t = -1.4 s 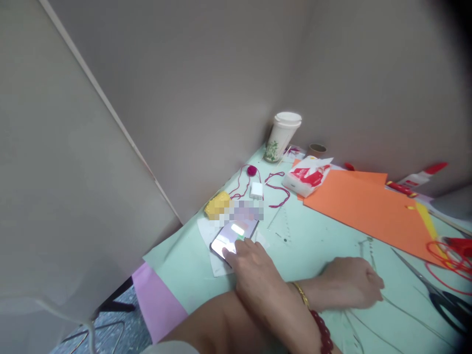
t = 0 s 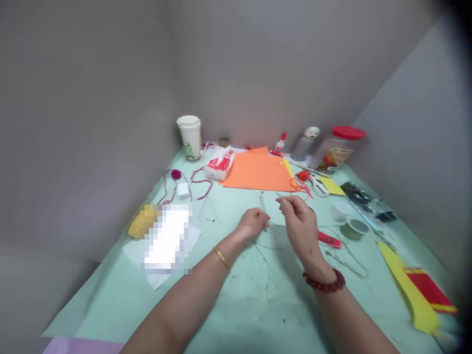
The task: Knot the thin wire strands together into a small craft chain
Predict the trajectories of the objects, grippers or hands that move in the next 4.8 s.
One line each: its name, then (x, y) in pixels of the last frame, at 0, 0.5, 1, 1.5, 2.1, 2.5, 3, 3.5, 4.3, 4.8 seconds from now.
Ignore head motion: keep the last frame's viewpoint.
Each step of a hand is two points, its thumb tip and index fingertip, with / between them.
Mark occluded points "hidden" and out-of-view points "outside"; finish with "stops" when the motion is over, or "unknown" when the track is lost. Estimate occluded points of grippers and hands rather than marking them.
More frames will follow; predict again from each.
left hand: (267, 216)/(269, 221) (271, 213)/(268, 218) (274, 214)/(268, 220) (264, 212)/(260, 216) (259, 216)/(260, 217) (260, 215)/(260, 218) (263, 214)/(260, 219) (263, 211)/(259, 214) (253, 180)/(250, 182) (262, 215)/(260, 215)
right hand: (281, 204)/(273, 202) (271, 217)/(268, 214) (269, 212)/(272, 219) (270, 212)/(273, 217) (271, 215)/(269, 215) (271, 214)/(269, 215) (273, 212)/(269, 208) (264, 218)/(264, 214) stops

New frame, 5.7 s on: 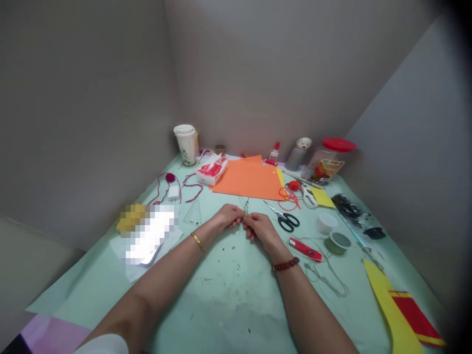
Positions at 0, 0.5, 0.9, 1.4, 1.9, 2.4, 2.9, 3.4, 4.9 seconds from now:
right hand: (245, 221)/(246, 225) (246, 219)/(247, 224) (246, 219)/(247, 224) (245, 218)/(246, 225) (244, 220)/(245, 226) (245, 217)/(245, 224) (244, 216)/(245, 223) (245, 223)/(242, 222) (248, 210)/(246, 213)

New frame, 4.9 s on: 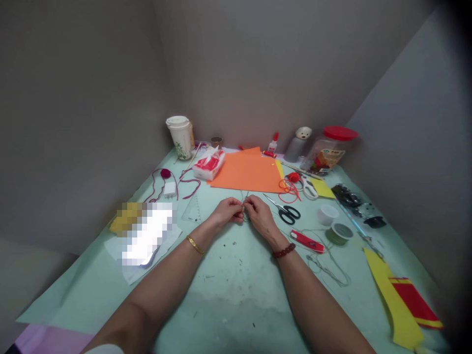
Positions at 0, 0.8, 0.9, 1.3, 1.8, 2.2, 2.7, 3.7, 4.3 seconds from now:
left hand: (245, 208)/(243, 207) (246, 207)/(244, 208) (246, 207)/(243, 208) (245, 207)/(242, 208) (242, 207)/(241, 209) (241, 207)/(240, 208) (241, 207)/(241, 208) (237, 206)/(236, 208) (235, 205)/(232, 200)
right hand: (248, 204)/(246, 208) (247, 205)/(246, 207) (247, 205)/(246, 207) (246, 205)/(244, 209) (251, 200)/(250, 201) (249, 213)/(249, 211) (244, 214)/(243, 208) stops

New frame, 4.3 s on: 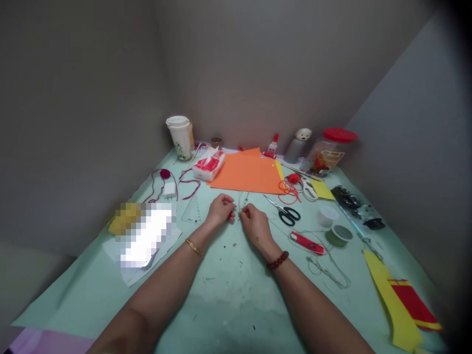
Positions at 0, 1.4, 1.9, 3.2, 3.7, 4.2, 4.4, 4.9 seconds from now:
left hand: (235, 206)/(232, 201) (242, 212)/(238, 214) (238, 208)/(239, 212) (228, 206)/(229, 208) (244, 221)/(245, 221) (242, 215)/(242, 218) (241, 213)/(242, 217) (246, 214)/(243, 220)
right hand: (243, 213)/(242, 215) (246, 214)/(246, 218) (245, 214)/(246, 218) (253, 220)/(245, 217) (258, 217)/(254, 214) (259, 215)/(255, 219) (256, 221)/(255, 223) (259, 202)/(253, 202)

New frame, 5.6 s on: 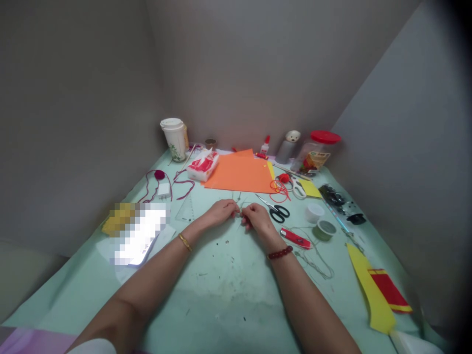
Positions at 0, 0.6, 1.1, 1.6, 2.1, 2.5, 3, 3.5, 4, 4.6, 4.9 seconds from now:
left hand: (234, 208)/(238, 214) (240, 211)/(240, 212) (245, 217)/(242, 217) (238, 213)/(237, 214) (237, 211)/(237, 212) (235, 211)/(237, 213) (240, 212)/(241, 214) stops

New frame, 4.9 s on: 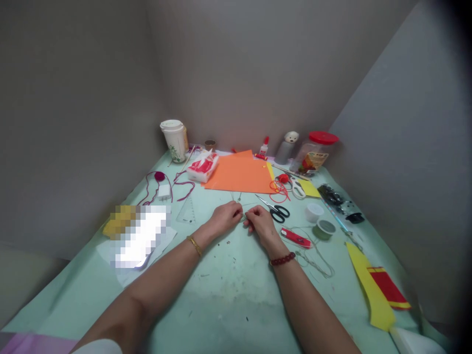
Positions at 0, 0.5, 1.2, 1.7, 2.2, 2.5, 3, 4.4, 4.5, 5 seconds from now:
left hand: (239, 214)/(240, 217) (240, 214)/(241, 216) (241, 216)/(242, 214) (243, 222)/(241, 222) (241, 222)/(240, 224) (243, 222)/(240, 222) (238, 220)/(237, 224) stops
right hand: (247, 215)/(251, 214) (252, 215)/(251, 210) (254, 210)/(256, 213) (257, 206)/(258, 210) (257, 197)/(259, 200) (254, 195)/(255, 197) (258, 191)/(257, 191) (242, 207)/(240, 209) stops

